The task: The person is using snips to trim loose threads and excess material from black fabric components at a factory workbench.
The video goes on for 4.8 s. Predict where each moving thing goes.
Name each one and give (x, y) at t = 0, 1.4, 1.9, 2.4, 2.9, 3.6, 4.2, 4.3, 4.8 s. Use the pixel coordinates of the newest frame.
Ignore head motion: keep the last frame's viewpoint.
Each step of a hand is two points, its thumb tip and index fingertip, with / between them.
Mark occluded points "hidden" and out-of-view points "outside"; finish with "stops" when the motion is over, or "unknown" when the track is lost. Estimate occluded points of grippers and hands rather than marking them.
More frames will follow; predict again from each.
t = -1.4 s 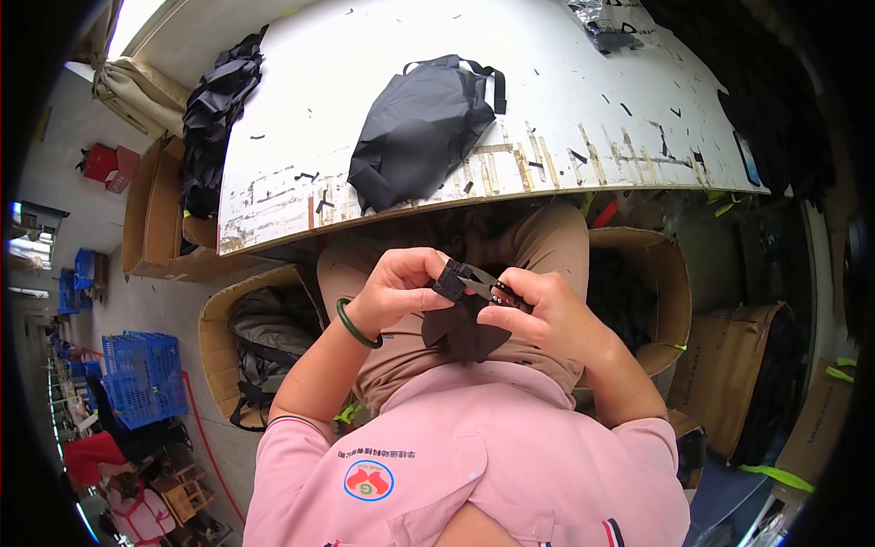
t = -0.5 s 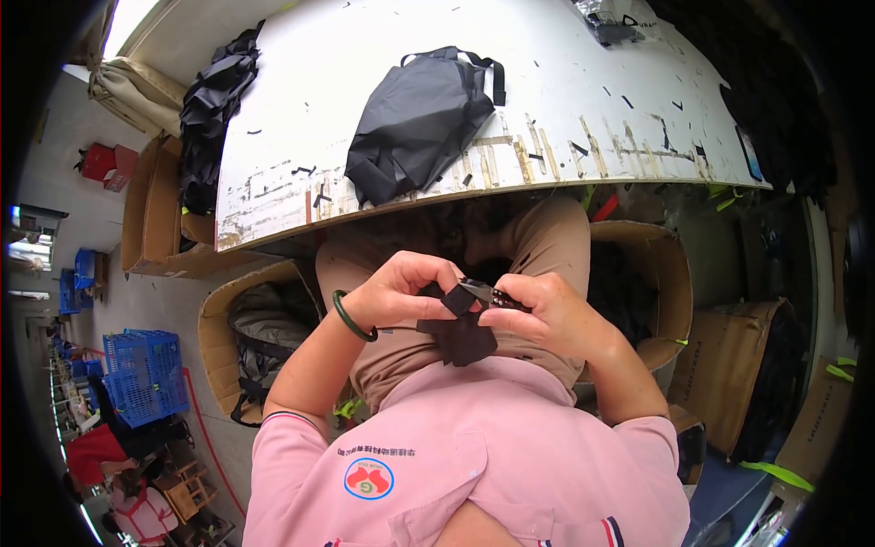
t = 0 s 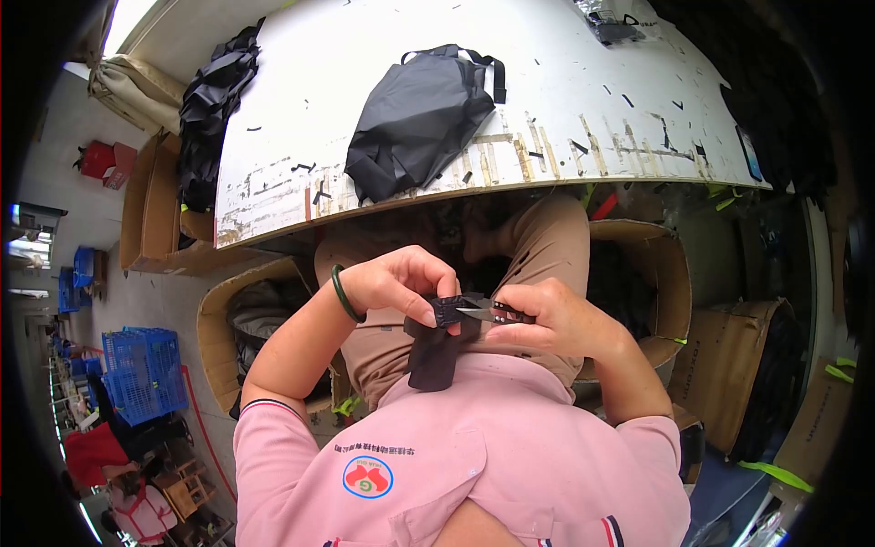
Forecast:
black thread snips: (495, 312) (489, 288) (490, 286) (508, 268) (684, 306) (648, 248) (487, 200) (514, 205) (506, 305)
black fabric piece with strap: (437, 345) (454, 304) (460, 308) (463, 308) (567, 271) hidden hidden hidden hidden
black fabric piece with strap: (418, 120) (418, 120) (418, 120) (418, 120) (428, 109) (254, 12) (449, 269) (455, 265) (396, 223)
left hand: (432, 323)/(443, 318) (459, 280)/(464, 267) (461, 288)/(458, 279) (475, 292)/(479, 280) (399, 130)/(381, 103) outside (498, 374)/(514, 368) (436, 374)/(457, 347) (347, 258)/(354, 199)
right hand: (491, 341)/(519, 323) (479, 316)/(504, 296) (478, 314)/(503, 298) (489, 294)/(507, 278) (675, 302)/(678, 309) (635, 239)/(627, 240) (455, 242)/(441, 193) (481, 245)/(471, 190) (461, 316)/(458, 253)

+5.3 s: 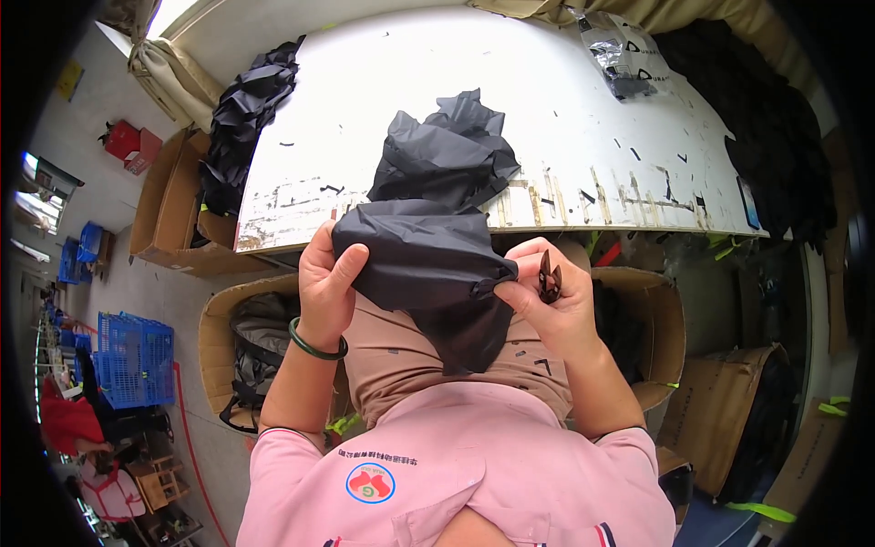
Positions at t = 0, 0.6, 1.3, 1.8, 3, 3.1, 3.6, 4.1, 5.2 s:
black thread snips: (548, 279) (533, 259) (525, 281) (525, 276) (493, 265) (521, 257) (484, 279) (474, 291) (491, 293)
black fabric piece with strap: (431, 269) (461, 311) (439, 311) (471, 324) (475, 329) (474, 320) (466, 298) (467, 307) (468, 320)
left hand: (362, 245)/(364, 229) (451, 304)/(447, 278) (413, 295)/(410, 280) (466, 260)/(467, 240) (464, 320)/(462, 311) (464, 309)/(462, 302) (448, 271)/(444, 264) (456, 286)/(452, 277) (464, 300)/(462, 293)
right hand: (498, 292)/(510, 282) (471, 289)/(495, 276) (492, 293)/(488, 281) (482, 289)/(485, 271) (481, 295)/(471, 294) (488, 272)/(496, 259) (473, 299)/(480, 302) (458, 307)/(478, 309) (478, 309)/(494, 315)

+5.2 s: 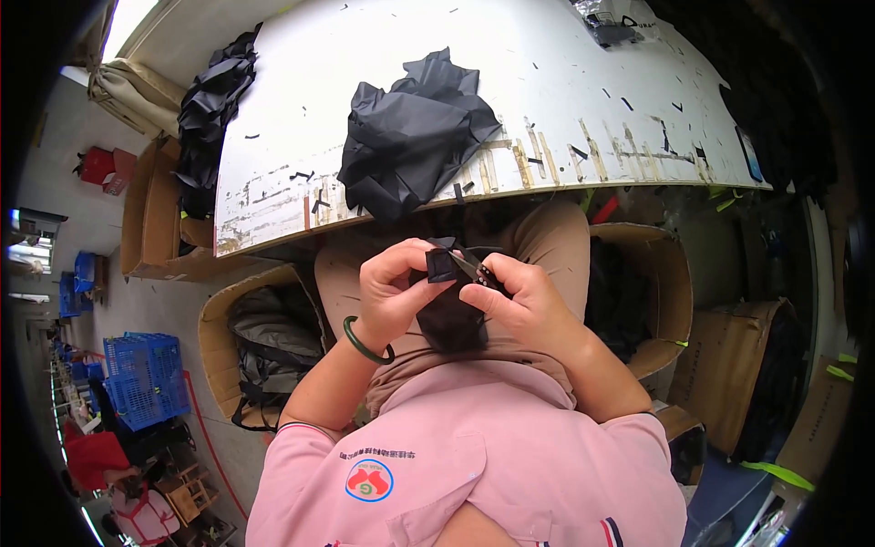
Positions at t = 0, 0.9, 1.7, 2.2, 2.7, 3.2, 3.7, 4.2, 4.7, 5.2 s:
black thread snips: (479, 272) (491, 283) (495, 292) (489, 325) (484, 331) (504, 291) (495, 290) (490, 295) (577, 277) (681, 352)
black fabric piece with strap: (451, 312) (448, 317) (447, 334) (431, 357) (430, 360) (451, 333) (452, 318) (454, 322) (491, 307) (620, 294)
left hand: (450, 282)/(446, 275) (447, 296)/(451, 284) (449, 321)/(458, 311) (435, 344)/(444, 340) (436, 351)/(447, 347) (458, 309)/(466, 299) (461, 291)/(465, 284) (466, 299)/(473, 286) (498, 297)/(502, 270) (412, 163)/(410, 139)
right hand: (465, 292)/(485, 295) (479, 308)/(511, 298) (487, 319)/(519, 306) (489, 353)/(507, 327) (487, 354)/(504, 327) (493, 318)/(516, 300) (482, 318)/(509, 300) (483, 318)/(511, 302) (548, 291)/(560, 281) (673, 353)/(683, 355)

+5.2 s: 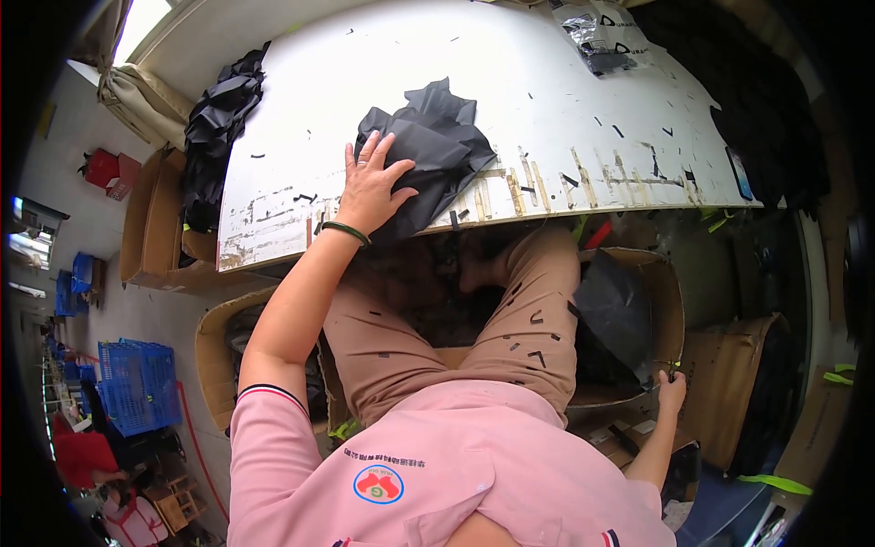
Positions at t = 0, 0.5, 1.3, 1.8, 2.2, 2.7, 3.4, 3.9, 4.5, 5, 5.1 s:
black thread snips: (673, 372) (668, 289) (476, 311) (446, 271) (495, 231) (524, 167) (504, 259) (518, 276) (518, 260) (495, 254) (491, 261)
black fabric piece with strap: (424, 159) (300, 62) (353, 342) (355, 303) (393, 272) (415, 236) (431, 321) (430, 326) (459, 324) stops
left hand: (412, 189)/(411, 166) (192, 62)/(201, 60) (346, 197)/(351, 225) (315, 197)/(315, 176) (306, 193)/(387, 179) (341, 193)/(358, 176) (439, 286)/(429, 268) (414, 302)/(414, 288) (451, 281)/(459, 258) (454, 297)/(453, 286) (451, 297)/(448, 288)
right hand: (665, 374)/(676, 375) (660, 281)/(655, 288) (434, 330)/(438, 294) (417, 299)/(423, 241) (453, 256)/(455, 240) (470, 181)/(489, 183) (459, 272)/(474, 266) (488, 289)/(486, 280) (480, 274)/(487, 258) (466, 272)/(468, 263) (473, 273)/(471, 264)

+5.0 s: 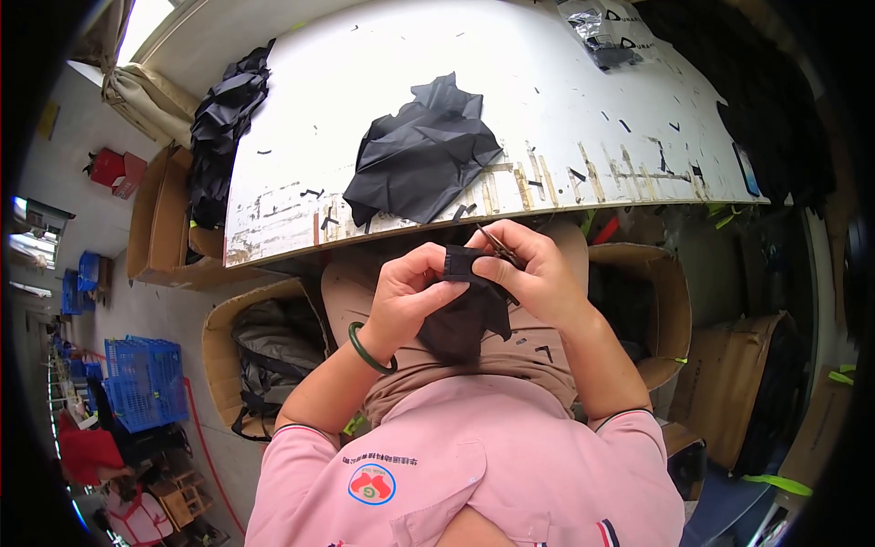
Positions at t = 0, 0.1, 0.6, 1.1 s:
black thread snips: (502, 248) (497, 254) (499, 263) (488, 268)
left hand: (461, 291)/(460, 280) (457, 291)/(455, 282) (458, 310)/(456, 300) (452, 314)/(452, 305)
right hand: (473, 266)/(474, 256) (480, 266)/(478, 257) (479, 278)/(478, 281) (472, 290)/(465, 291)

